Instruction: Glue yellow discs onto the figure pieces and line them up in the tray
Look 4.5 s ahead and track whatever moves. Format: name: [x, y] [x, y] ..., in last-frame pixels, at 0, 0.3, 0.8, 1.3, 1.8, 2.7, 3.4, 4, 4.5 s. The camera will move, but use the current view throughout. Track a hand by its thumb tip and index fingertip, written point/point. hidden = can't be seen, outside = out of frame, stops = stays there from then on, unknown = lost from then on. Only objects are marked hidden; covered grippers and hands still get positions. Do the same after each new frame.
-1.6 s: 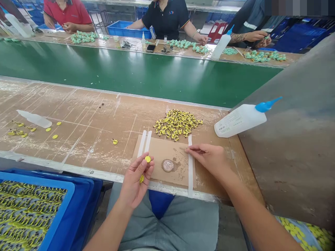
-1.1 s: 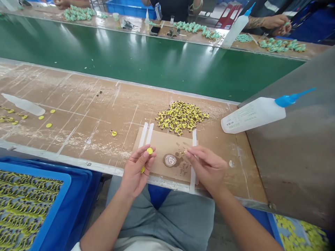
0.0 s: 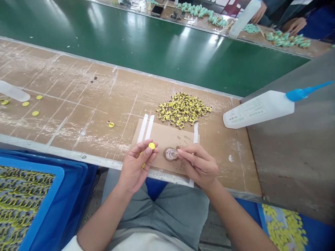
yellow disc: [152, 146] [152, 147] [161, 158] [162, 158] [161, 158] [159, 159] [155, 157] [143, 162] [136, 165]
yellow and black figure piece: [175, 152] [183, 154] [168, 159] [165, 159] [163, 159] [161, 160] [157, 159] [142, 166] [131, 170]
handful of yellow discs: [143, 166] [143, 167] [148, 166] [147, 167] [147, 166] hidden hidden [113, 182] [102, 184]
left hand: [152, 148]/[150, 140] [151, 148]/[151, 141] [161, 159]/[162, 151] [160, 160]/[161, 152] [161, 159]/[161, 151] [158, 163]/[158, 153] [154, 164]/[155, 155] [138, 172]/[137, 163] [128, 175]/[127, 165]
right hand: [182, 158]/[178, 152] [187, 157]/[190, 153] [173, 163]/[176, 157] [171, 163]/[173, 159] [169, 163]/[171, 159] [166, 166]/[167, 161] [162, 164]/[164, 160] [146, 170]/[146, 167] [135, 175]/[136, 168]

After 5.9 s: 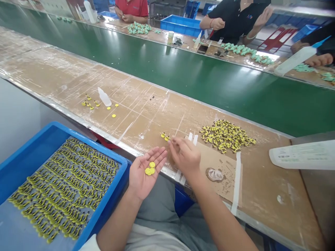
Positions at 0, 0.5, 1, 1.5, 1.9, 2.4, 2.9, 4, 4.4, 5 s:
yellow disc: hidden [165, 170] [176, 174] [199, 179] [199, 180] [183, 163] [185, 162] [204, 158] stops
yellow and black figure piece: hidden hidden hidden hidden hidden [225, 151] [232, 152] [226, 174] stops
handful of yellow discs: [150, 169] [163, 174] [173, 180] [180, 190] [188, 186] [179, 181] [181, 179] hidden hidden hidden
left hand: [150, 155]/[158, 148] [164, 159]/[175, 154] [178, 167]/[184, 158] [190, 174]/[191, 168] [198, 183]/[195, 174] [183, 166]/[180, 157] [187, 167]/[183, 157] [206, 162]/[201, 153] stops
right hand: [170, 147]/[169, 140] [170, 173]/[165, 169] [181, 178]/[176, 170] [205, 180]/[201, 175] [208, 183]/[204, 184] [231, 155]/[224, 150] [237, 155]/[233, 152] [229, 178]/[235, 174] [226, 178]/[231, 175] [226, 178]/[232, 174]

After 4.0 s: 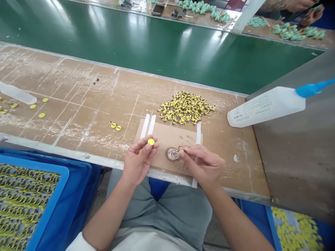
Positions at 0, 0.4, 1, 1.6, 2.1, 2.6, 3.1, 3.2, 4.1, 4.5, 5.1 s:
yellow disc: [151, 142] [151, 142] [152, 142] [152, 142] [152, 142] [152, 143] [156, 151] [160, 154] [163, 159] [163, 161] [160, 161]
yellow and black figure piece: [177, 152] [175, 153] [175, 153] [176, 153] [183, 151] [176, 153] [184, 157] [176, 157] [167, 160] [165, 162] [162, 162]
handful of yellow discs: hidden hidden hidden [140, 152] [140, 152] [140, 152] [149, 170] hidden hidden hidden [142, 170]
left hand: [151, 145]/[149, 137] [152, 145]/[150, 137] [151, 145]/[150, 137] [152, 146]/[151, 137] [152, 145]/[151, 137] [152, 145]/[151, 137] [155, 152]/[155, 145] [159, 156]/[159, 148] [161, 158]/[164, 152] [160, 160]/[164, 154] [159, 162]/[163, 154]
right hand: [181, 155]/[184, 150] [179, 156]/[181, 152] [179, 156]/[181, 151] [182, 156]/[183, 152] [186, 155]/[188, 150] [181, 157]/[180, 153] [188, 158]/[193, 155] [182, 160]/[187, 157] [172, 164]/[176, 160] [170, 166]/[174, 161] [168, 167]/[168, 162]

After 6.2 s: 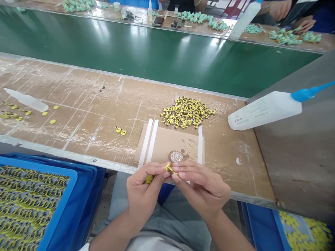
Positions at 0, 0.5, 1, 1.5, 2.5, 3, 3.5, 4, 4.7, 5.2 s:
yellow disc: [167, 167] [168, 169] [169, 172] [172, 178] [171, 176] [176, 194] [176, 202] [174, 203] [168, 203] [125, 159]
yellow and black figure piece: [171, 170] [172, 173] [173, 177] [176, 181] [174, 170] [177, 186] [178, 190] [177, 191] [168, 191] [125, 155]
handful of yellow discs: [149, 179] [148, 184] [149, 187] [150, 191] [157, 178] [154, 192] [156, 195] [154, 195] [124, 179] [106, 170]
left hand: [168, 174]/[168, 170] [165, 178]/[169, 173] [165, 181]/[170, 177] [170, 186]/[173, 183] [174, 176]/[172, 173] [176, 195]/[174, 192] [179, 204]/[175, 202] [175, 202]/[171, 203] [167, 203]/[163, 204] [122, 161]/[119, 160]
right hand: [175, 177]/[179, 177] [175, 181]/[179, 181] [177, 184]/[182, 184] [181, 189]/[188, 189] [177, 172]/[179, 163] [179, 188]/[181, 178] [179, 197]/[179, 186] [178, 198]/[178, 187] [166, 200]/[167, 185] [122, 153]/[127, 149]

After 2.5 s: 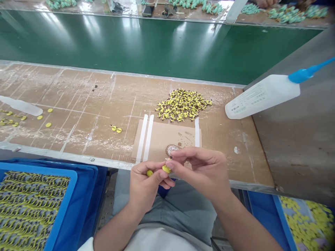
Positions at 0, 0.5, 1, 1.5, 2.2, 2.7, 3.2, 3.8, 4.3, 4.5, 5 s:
yellow disc: [166, 169] [171, 187] [171, 194] [170, 195] [164, 196] [121, 157] [112, 157] [107, 148] [104, 142] stops
yellow and black figure piece: [167, 163] [171, 179] [171, 183] [170, 184] [162, 185] [121, 153] [112, 154] [103, 140] stops
handful of yellow discs: [150, 173] [148, 186] [150, 189] [148, 189] [119, 176] [102, 169] [94, 172] [87, 175] [81, 177] [82, 180] [118, 178]
left hand: [168, 169]/[166, 166] [170, 188]/[167, 185] [173, 196]/[168, 195] [170, 195]/[164, 195] [162, 196]/[157, 197] [116, 159]/[114, 158] [106, 162]/[106, 153] [80, 160]/[90, 150] [78, 164]/[80, 158] [79, 165]/[80, 161] [112, 163]/[112, 163]
right hand: [169, 165]/[171, 156] [172, 180]/[173, 171] [171, 189]/[171, 178] [170, 190]/[170, 179] [159, 192]/[160, 178] [115, 151]/[121, 146] [110, 158]/[111, 150] [99, 144]/[101, 141] [100, 145]/[103, 139] [90, 171]/[85, 167] [108, 182]/[104, 179]

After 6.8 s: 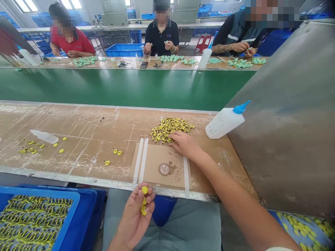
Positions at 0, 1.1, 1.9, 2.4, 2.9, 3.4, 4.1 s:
yellow disc: [144, 190] [149, 174] [148, 173] [147, 173] [147, 171] [150, 171] [150, 172]
yellow and black figure piece: hidden [184, 142] [176, 152] [176, 154] [173, 155] [167, 163] [164, 167]
handful of yellow discs: [143, 208] [143, 191] [142, 192] [140, 191] [142, 189] [144, 182] [145, 186]
left hand: [143, 188]/[146, 186] [148, 177]/[146, 169] [148, 176]/[147, 169] [147, 176]/[147, 169] [148, 174]/[147, 167] [150, 174]/[149, 167] [150, 174]/[149, 168]
right hand: [171, 143]/[168, 137] [186, 143]/[184, 141] [178, 151]/[180, 147] [181, 157]/[179, 157] [178, 157]/[178, 154] [173, 166]/[171, 161] [171, 170]/[166, 166]

